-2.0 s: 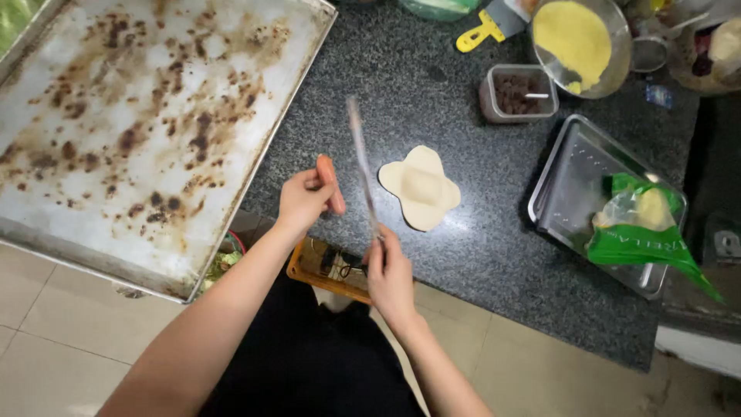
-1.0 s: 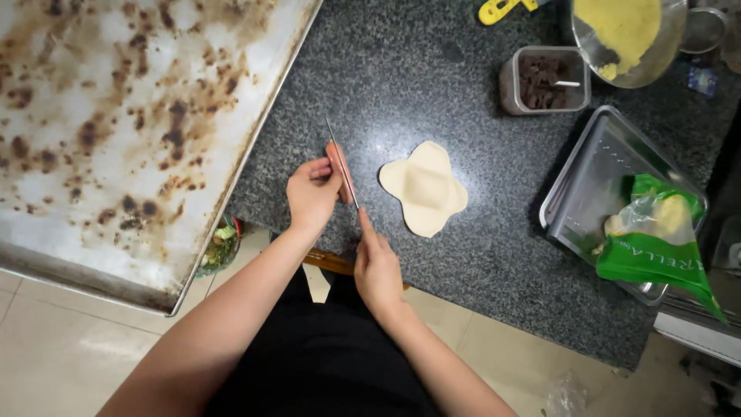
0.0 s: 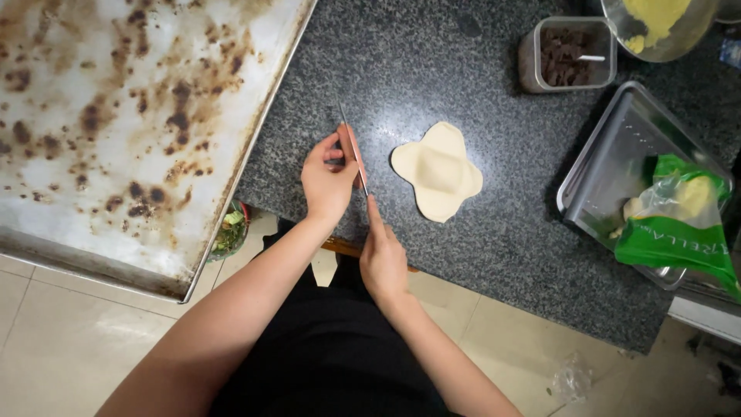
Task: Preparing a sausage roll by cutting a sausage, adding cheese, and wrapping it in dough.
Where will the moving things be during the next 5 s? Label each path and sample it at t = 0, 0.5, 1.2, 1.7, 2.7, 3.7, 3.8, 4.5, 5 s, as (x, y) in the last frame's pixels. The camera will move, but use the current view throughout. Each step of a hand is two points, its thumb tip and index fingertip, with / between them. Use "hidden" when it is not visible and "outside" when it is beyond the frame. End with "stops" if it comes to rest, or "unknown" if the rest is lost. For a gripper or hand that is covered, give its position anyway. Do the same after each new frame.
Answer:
pink sausage: (351, 155) (349, 155) (353, 154) (354, 155) (354, 157) (358, 172) (358, 173) (355, 174) (364, 171)
long steel knife: (358, 163) (356, 164) (359, 156) (357, 149) (360, 163) (365, 178) stops
left hand: (354, 164)/(336, 138) (354, 163)/(336, 130) (359, 165)/(344, 127) (358, 165)/(346, 127) (356, 164)/(338, 129) (394, 107)/(399, 82) (393, 106)/(400, 81) (386, 105)/(395, 80) (359, 97)/(366, 71)
right hand: (370, 236)/(367, 200) (372, 237)/(368, 199) (382, 227)/(375, 187) (375, 220)/(370, 181) (372, 224)/(376, 201) (382, 234)/(382, 209) stops

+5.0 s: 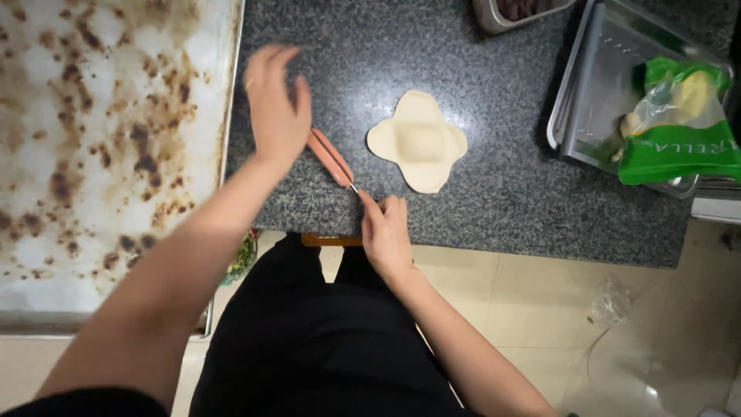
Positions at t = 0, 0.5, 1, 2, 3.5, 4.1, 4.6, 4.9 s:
pink sausage: (330, 156) (335, 154) (336, 153) (297, 275) (442, 73) (484, 107) stops
long steel knife: (335, 162) (337, 151) (352, 150) (400, 240) hidden hidden hidden hidden
green mozzarella bag: (678, 124) (678, 124) (678, 124) (678, 124) (686, 172) (672, 143) (682, 143) (727, 136)
left hand: (300, 81)/(296, 51) (342, 156)/(316, 143) (331, 158)/(319, 142) (295, 264)/(292, 245) (408, 79)/(407, 49) (707, 216)/(716, 210) (739, 206)/(725, 198) outside
right hand: (368, 216)/(359, 191) (367, 214)/(359, 190) (377, 207)/(373, 186) (400, 250)/(402, 239) (681, 226)/(667, 218) (707, 203)/(692, 197) (739, 209)/(720, 202) outside

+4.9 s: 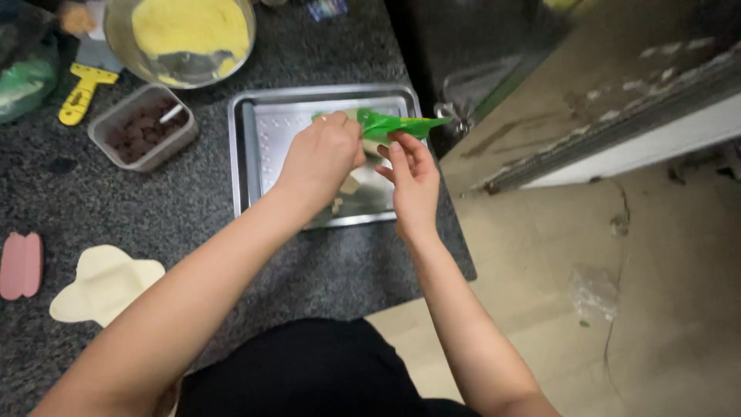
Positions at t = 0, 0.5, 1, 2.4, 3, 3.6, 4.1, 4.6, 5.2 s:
green mozzarella bag: (376, 127) (371, 147) (362, 161) (363, 162) (361, 159) (355, 160) stops
left hand: (359, 142)/(348, 141) (335, 163)/(332, 163) (330, 174)/(336, 154) (338, 182)/(339, 152) stops
right hand: (394, 146)/(397, 134) (352, 156)/(346, 151) (342, 158)/(346, 152) (348, 163)/(352, 154) (350, 160)/(350, 150) (345, 167)/(352, 150) (350, 168)/(352, 152) stops

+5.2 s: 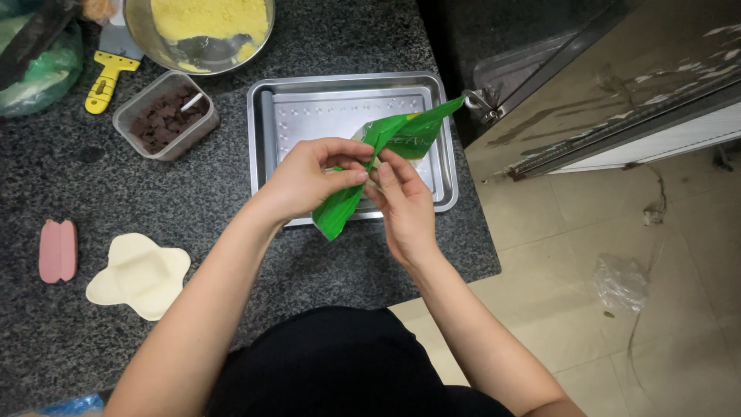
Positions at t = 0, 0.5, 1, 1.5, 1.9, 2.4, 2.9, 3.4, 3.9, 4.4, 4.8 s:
left hand: (365, 183)/(368, 151) (360, 182)/(366, 152) (360, 179)/(367, 151) (360, 179)/(366, 152) (365, 179)/(364, 152) (362, 177)/(363, 153) (362, 181)/(363, 156) (362, 183)/(364, 158) (364, 187)/(367, 158) (374, 195)/(378, 167) (379, 199)/(385, 173)
right hand: (382, 169)/(380, 154) (378, 170)/(377, 151) (377, 170)/(376, 151) (371, 174)/(377, 151) (369, 177)/(377, 151) (368, 179)/(374, 154) (372, 171)/(375, 153) (370, 172)/(376, 154) (374, 173)/(378, 156) (382, 183)/(385, 175) (389, 183)/(387, 182)

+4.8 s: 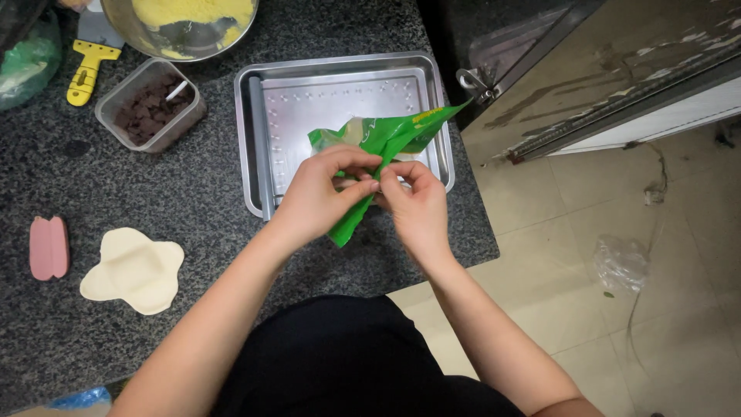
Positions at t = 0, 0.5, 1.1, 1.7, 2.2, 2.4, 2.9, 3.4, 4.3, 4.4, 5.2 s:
green mozzarella bag: (380, 151) (374, 158) (375, 153) (371, 155) (369, 160) (369, 157) (371, 157) (353, 165) (305, 118) (297, 136) (320, 142)
left hand: (373, 189)/(379, 162) (366, 186)/(369, 178) (370, 180)/(352, 187) (370, 205)/(355, 183) (361, 194)/(359, 193) (376, 192)/(357, 200) (372, 187)/(367, 192) (321, 124)/(312, 132) (273, 124)/(267, 134) (287, 168)/(285, 176) (339, 199)/(338, 189)
right hand: (383, 172)/(382, 171) (370, 189)/(371, 188) (377, 179)/(374, 181) (378, 187)/(371, 188) (375, 188)/(372, 194) (382, 187)/(379, 193) (383, 181)/(379, 195) (400, 220)/(399, 238) (332, 174)/(343, 129) (329, 164)/(339, 118) (328, 143)/(337, 95)

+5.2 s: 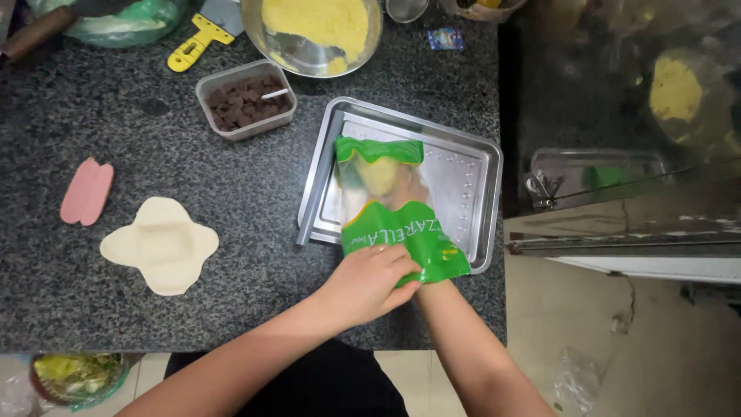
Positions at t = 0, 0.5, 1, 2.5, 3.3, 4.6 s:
green mozzarella bag: (391, 211) (393, 236) (390, 231) (385, 217) (377, 218) (377, 218)
small piece of cheese: hidden hidden hidden hidden (335, 307) (178, 256)
left hand: (416, 286)/(412, 272) (372, 182)/(399, 177) (373, 192)/(397, 176) (375, 183)/(386, 169) (236, 288)/(245, 267) (159, 256)/(179, 250)
right hand: (373, 198)/(400, 159) (376, 217)/(388, 191) (386, 199)/(398, 186) (400, 239)/(400, 238) (348, 304)/(340, 300) (173, 271)/(188, 249)

